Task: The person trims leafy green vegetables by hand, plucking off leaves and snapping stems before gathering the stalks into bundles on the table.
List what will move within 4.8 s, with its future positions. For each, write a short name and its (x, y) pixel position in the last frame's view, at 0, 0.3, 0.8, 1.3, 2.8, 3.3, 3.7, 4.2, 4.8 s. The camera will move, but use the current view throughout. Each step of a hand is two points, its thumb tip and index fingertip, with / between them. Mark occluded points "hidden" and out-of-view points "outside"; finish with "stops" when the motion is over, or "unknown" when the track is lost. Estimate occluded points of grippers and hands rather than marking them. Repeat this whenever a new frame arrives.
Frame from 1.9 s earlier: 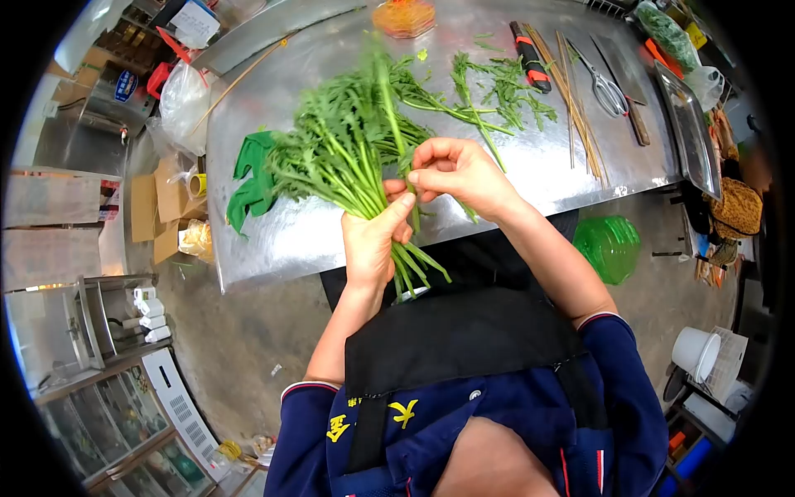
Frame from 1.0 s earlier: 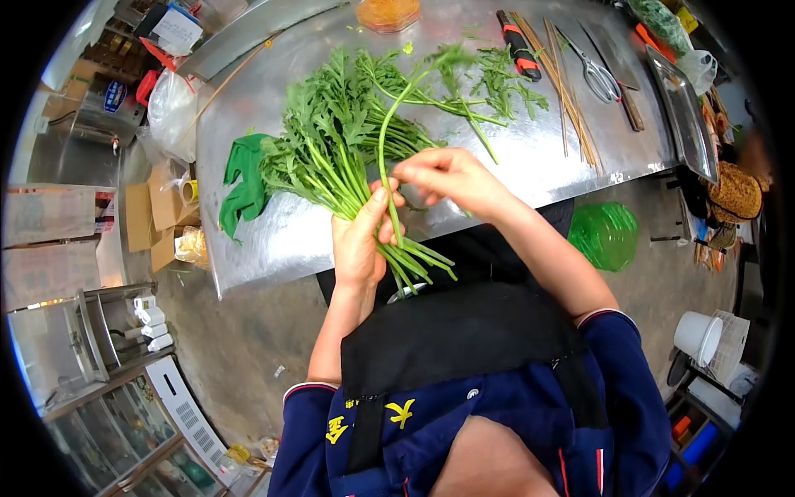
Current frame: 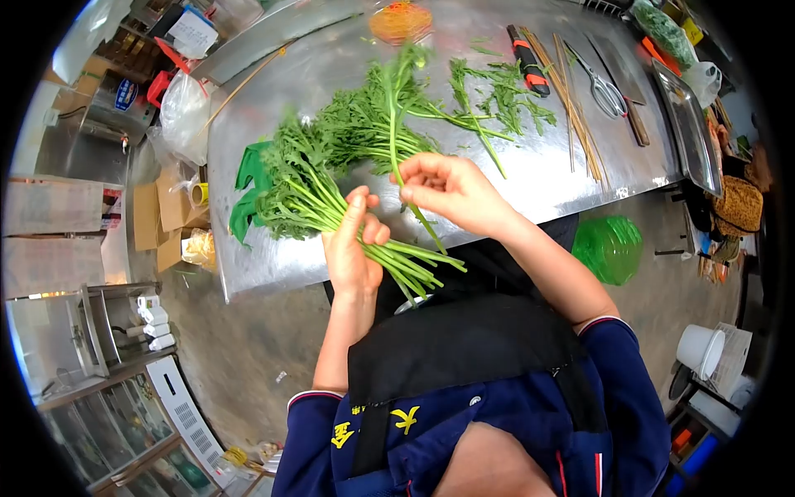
bunch of leafy green stalks: (325, 209) (337, 200) (339, 194) (331, 197) (320, 199) (311, 204) (281, 221) (320, 203) (337, 187)
leafy green stalk: (394, 149) (372, 175) (378, 175) (366, 169) (345, 200) (337, 212) hidden hidden hidden
leafy green stalk: (478, 128) (478, 128) (478, 128) (478, 128) (478, 128) (478, 128) (476, 125) (393, 131) (377, 154)
left hand: (357, 197)/(362, 191) (372, 199)/(377, 191) (378, 204)/(385, 197) (370, 199)/(374, 193) (358, 202)/(379, 200) (335, 202)/(358, 206) (295, 211)/(315, 219) (352, 197)/(363, 191) (391, 206)/(390, 203)
right hand: (407, 196)/(398, 185) (406, 229)/(401, 216) (391, 191)/(396, 197) (411, 182)/(405, 186) (415, 228)/(406, 212) (407, 246)/(407, 235) (483, 138)/(489, 133) (428, 182)/(428, 175) (382, 179)/(388, 174)

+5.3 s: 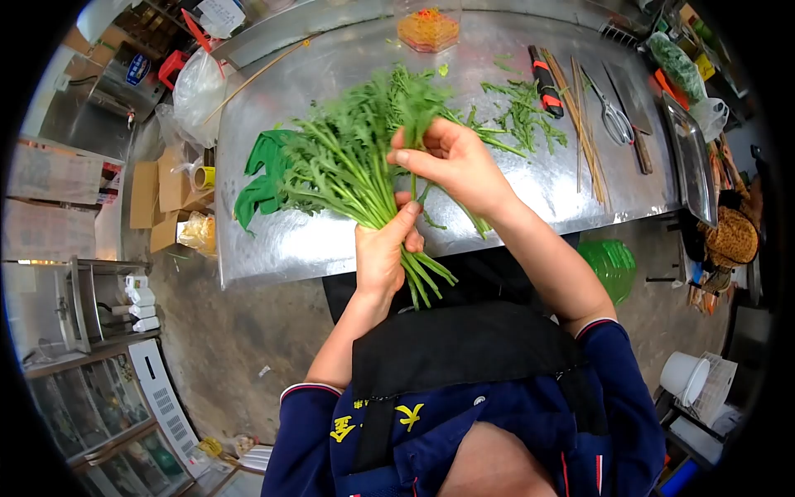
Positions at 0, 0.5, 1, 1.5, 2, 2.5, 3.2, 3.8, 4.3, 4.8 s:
bunch of leafy green stalks: (363, 186) (369, 185) (325, 200) (303, 208) (324, 199) (357, 185) (361, 190) stops
leafy green stalk: (412, 155) (405, 176) (349, 187) hidden hidden hidden hidden hidden hidden hidden
leafy green stalk: (462, 125) (462, 125) (462, 125) (464, 124) (498, 106) (377, 135) (403, 148) (403, 146) (384, 144) (397, 152)
left hand: (410, 203)/(408, 198) (416, 208)/(420, 206) (350, 189)/(363, 188) (328, 199)/(343, 204) (352, 190)/(362, 188) (406, 195)/(400, 188) (411, 201)/(409, 198) (404, 200)/(411, 194) (399, 200)/(407, 198) (403, 200)/(401, 195)
right hand: (401, 154)/(396, 139) (369, 62)/(365, 44) (414, 228)/(408, 216) (489, 138)/(491, 133) (508, 123)/(503, 122) (421, 193)/(418, 184) (417, 190)/(418, 188) (412, 187)/(420, 203) (518, 104)/(481, 108) (412, 184)/(405, 183)

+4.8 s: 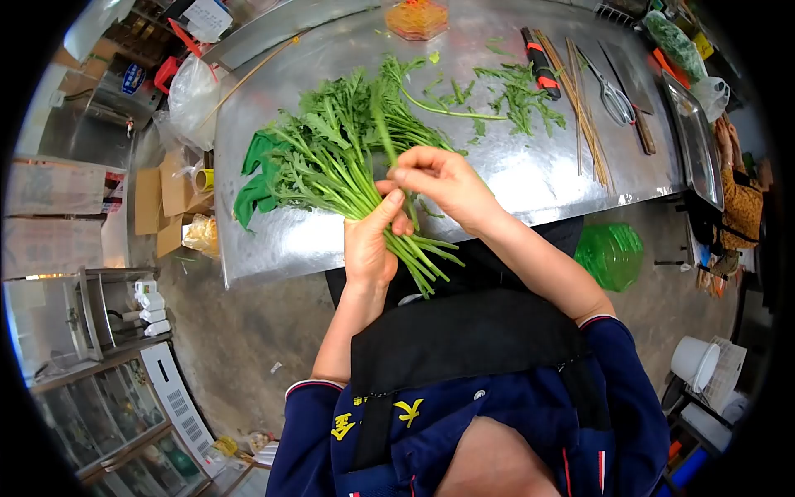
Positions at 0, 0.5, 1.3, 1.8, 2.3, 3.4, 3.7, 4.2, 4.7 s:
bunch of leafy green stalks: (349, 184) (340, 191) (294, 205) (311, 198) (334, 186) (352, 186) (354, 185) (351, 179) (345, 191)
leafy green stalk: (386, 143) (341, 166) hidden hidden hidden hidden hidden hidden hidden
curved leafy green stalk: (435, 111) (435, 111) (425, 108) (443, 78) (385, 128) (396, 140) (383, 138) (405, 140) (341, 159)
left hand: (393, 191)/(392, 186) (369, 189)/(386, 189) (317, 195)/(336, 203) (338, 188)/(348, 195) (379, 186)/(384, 185) (394, 195)/(399, 190) (386, 195)/(395, 193) (394, 191)/(397, 186) (371, 188)/(392, 188)
right hand: (400, 174)/(394, 174) (405, 187)/(399, 180) (467, 110)/(465, 105) (457, 93)/(452, 93) (418, 178)/(410, 164) (404, 179)/(400, 187) (434, 141)/(428, 144) (411, 160)/(404, 161) (396, 183)/(393, 179)

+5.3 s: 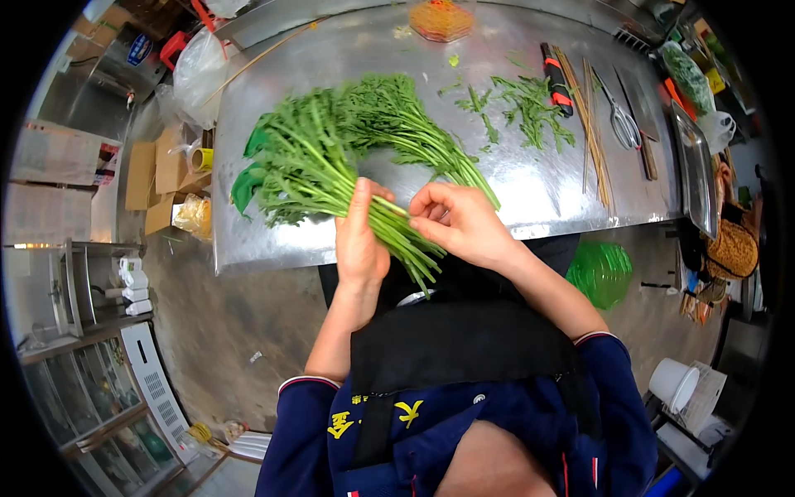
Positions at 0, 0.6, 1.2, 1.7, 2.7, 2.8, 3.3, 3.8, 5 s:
bunch of leafy green stalks: (338, 184) (306, 198) (371, 177) (372, 180) (367, 179) (372, 178) (363, 183) (341, 182) (359, 180)
leafy green stalk: hidden (442, 135) (427, 119) (405, 130) (406, 132) (409, 140) (371, 158) (360, 184) hidden
left hand: (360, 183)/(375, 190) (325, 185)/(345, 196) (427, 194)/(421, 185) (424, 194)/(414, 187) (410, 188)/(414, 184) (411, 191)/(413, 183) (380, 179)/(406, 188) (371, 180)/(382, 187) (384, 168)/(395, 164)
right hand: (419, 224)/(417, 214) (478, 161)/(482, 154) (441, 173)/(435, 170) (429, 181)/(428, 182) (480, 137)/(450, 166) (418, 181)/(408, 183) (428, 194)/(417, 190) (413, 222)/(413, 207) (445, 213)/(443, 201)

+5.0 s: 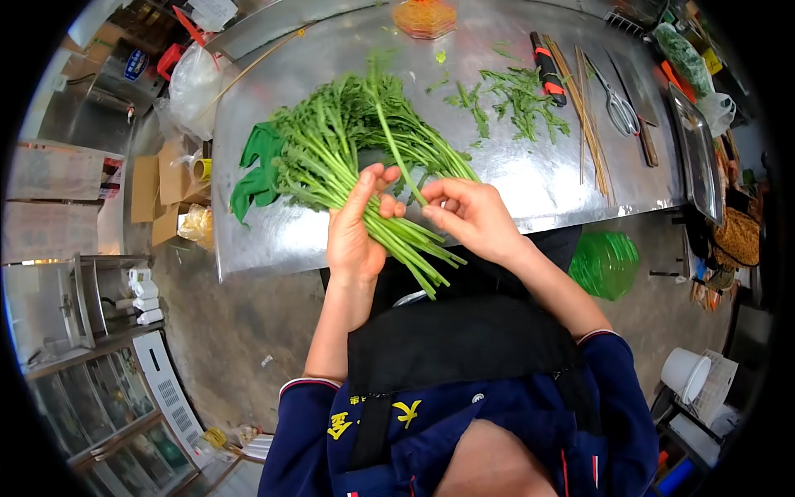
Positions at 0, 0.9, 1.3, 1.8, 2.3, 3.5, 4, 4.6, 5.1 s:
bunch of leafy green stalks: (342, 186) (346, 191) (347, 191) (346, 184) (321, 190) (380, 163) (326, 101) (324, 109) (315, 112)
leafy green stalk: (390, 139) (403, 124) (349, 169) (354, 172) hidden hidden hidden hidden hidden
left hand: (365, 173)/(377, 168) (364, 181)/(383, 188) (377, 186)/(388, 191) (376, 182)/(395, 185) (335, 181)/(349, 191) (360, 127)/(368, 146) (227, 72)/(252, 82) (233, 65)/(252, 85) (232, 71)/(250, 96)
right hand: (429, 213)/(428, 201) (427, 188)/(428, 175) (416, 198)/(409, 186) (408, 207)/(402, 193) (428, 228)/(425, 220) (508, 183)/(509, 182) stops

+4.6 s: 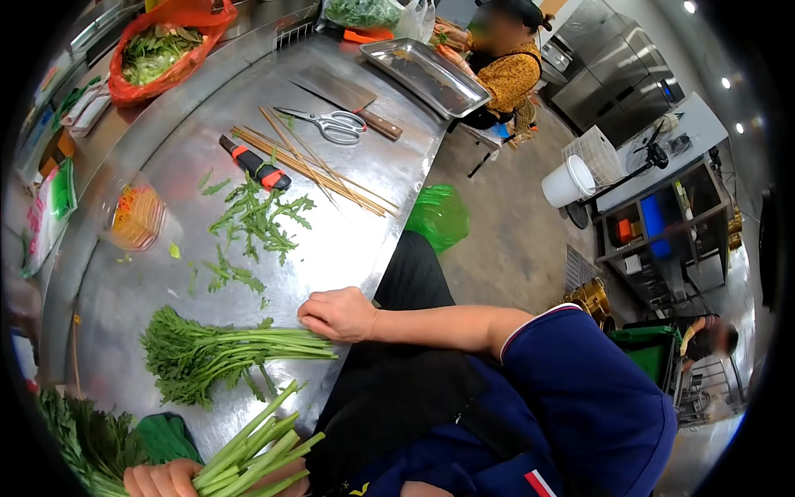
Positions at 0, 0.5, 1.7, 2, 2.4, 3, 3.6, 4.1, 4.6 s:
bunch of leafy green stalks: (186, 476) (189, 487) (165, 483) (165, 480) (151, 477) (142, 486) outside stops
left hand: outside outside outside (120, 492)/outside (119, 492)/(137, 495) outside unknown

